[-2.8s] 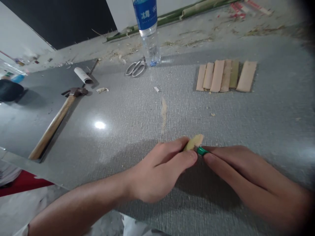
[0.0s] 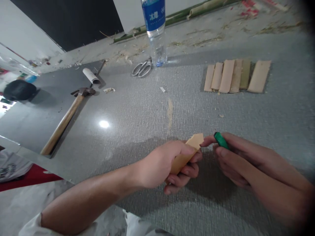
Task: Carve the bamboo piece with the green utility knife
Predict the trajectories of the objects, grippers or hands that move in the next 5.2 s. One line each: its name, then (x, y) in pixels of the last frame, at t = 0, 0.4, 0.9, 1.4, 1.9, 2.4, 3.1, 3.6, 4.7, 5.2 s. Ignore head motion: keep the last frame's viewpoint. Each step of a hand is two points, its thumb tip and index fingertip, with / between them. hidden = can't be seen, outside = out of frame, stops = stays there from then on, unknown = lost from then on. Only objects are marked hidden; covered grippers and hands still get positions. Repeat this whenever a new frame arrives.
carved bamboo strip: (186, 155) (190, 153) (202, 148) (200, 151) (196, 146) (195, 150) (195, 151) (193, 146) (197, 148) (196, 148)
green utility knife: (222, 141) (222, 142) (236, 140) (241, 138) (245, 136) (245, 137) (243, 138) hidden (211, 153) (212, 152)
left hand: (202, 161)/(193, 161) (203, 157)/(192, 164) (209, 158)/(197, 170) (198, 155)/(202, 160) (202, 152)/(202, 145) (202, 157)/(203, 138) (206, 159)/(208, 140) (203, 151)/(200, 144) (207, 165)/(192, 164) (210, 160)/(188, 166)
right hand: (211, 150)/(201, 150) (207, 152)/(201, 151) (212, 145)/(213, 152) (215, 142)/(209, 150) (217, 135)/(205, 138) (217, 137)/(210, 141) (207, 144)/(205, 140) unknown

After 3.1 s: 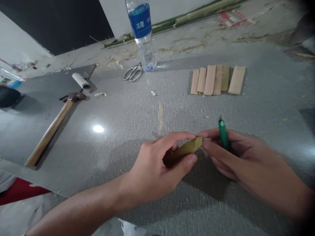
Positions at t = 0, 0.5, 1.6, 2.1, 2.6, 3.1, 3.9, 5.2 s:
green utility knife: (224, 136) hidden (198, 153) (198, 151) (198, 153) (198, 150) (198, 155) (196, 151)
left hand: (193, 158)/(194, 140) (190, 151)/(188, 144) (195, 164)/(180, 164) (197, 159)/(177, 166) (197, 162)/(177, 166) (196, 155)/(175, 166) (196, 155)/(179, 168) (197, 153)/(176, 165)

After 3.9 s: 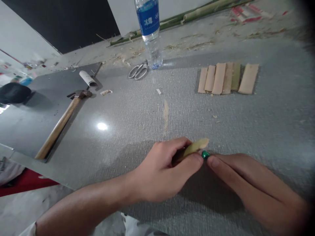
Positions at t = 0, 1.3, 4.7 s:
left hand: (204, 155)/(186, 167) (205, 154)/(182, 165) (209, 162)/(184, 169)
right hand: (200, 160)/(204, 186) (195, 155)/(206, 184) unknown

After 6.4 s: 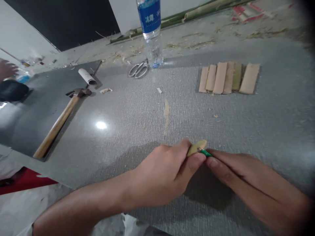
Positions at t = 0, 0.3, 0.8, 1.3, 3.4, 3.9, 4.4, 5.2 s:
carved bamboo strip: (194, 149) (193, 149) (189, 149) (195, 150) (192, 142) (197, 147) (194, 147) (192, 147)
green utility knife: (206, 153) (206, 154) (213, 143) (238, 142) hidden (208, 152) (205, 151) (217, 141)
left hand: (205, 156)/(189, 166) (205, 155)/(188, 168) (206, 151)/(181, 167) (201, 157)/(187, 167) (201, 146)/(190, 166) (207, 153)/(188, 169) (205, 153)/(186, 167) (204, 151)/(184, 168)
right hand: (197, 163)/(200, 182) (196, 161)/(203, 182) (204, 153)/(219, 179) (203, 146)/(202, 147) unknown

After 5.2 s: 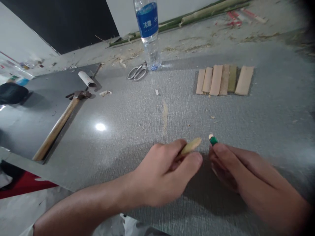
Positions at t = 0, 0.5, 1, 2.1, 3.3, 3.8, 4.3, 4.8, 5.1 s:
carved bamboo strip: (189, 147) (189, 143) (198, 144) (193, 146) (193, 148) (193, 151) (193, 148) (193, 154) (193, 153)
green utility knife: (214, 141) (210, 146) (207, 152) (203, 152) (204, 154) (208, 148) (205, 155) (206, 158) (207, 157)
left hand: (201, 151)/(182, 168) (195, 151)/(181, 160) (194, 148)/(197, 159) (204, 154)/(185, 161) (202, 153)/(185, 164) (204, 156)/(185, 166) (201, 153)/(188, 163) (208, 170)/(189, 168) (205, 167)/(181, 168)

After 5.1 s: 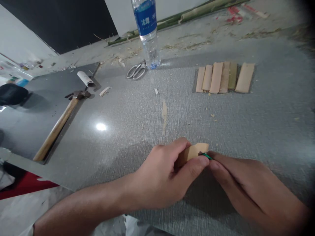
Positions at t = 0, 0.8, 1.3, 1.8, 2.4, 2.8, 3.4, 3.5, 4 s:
carved bamboo strip: (193, 152) (183, 152) (180, 165) (190, 177) (198, 178) (198, 178) (203, 185) (204, 185) (199, 168)
green utility knife: (207, 156) (219, 136) (222, 143) (222, 143) (220, 141) (222, 139) (219, 141) (220, 141) (234, 136)
left hand: (205, 166)/(181, 168) (198, 149)/(202, 178) (193, 144)/(193, 172) (200, 153)/(196, 164) (197, 148)/(190, 156) (192, 143)/(191, 149) (193, 159)/(189, 164) (184, 147)/(180, 156) (219, 168)/(207, 167)
right hand: (199, 164)/(206, 184) (206, 143)/(204, 158) (196, 147)/(191, 151) (196, 153)/(205, 163) (195, 153)/(199, 156) (197, 150)/(199, 154) (197, 148)/(199, 157) (195, 150)/(199, 156) (210, 137)/(204, 146)

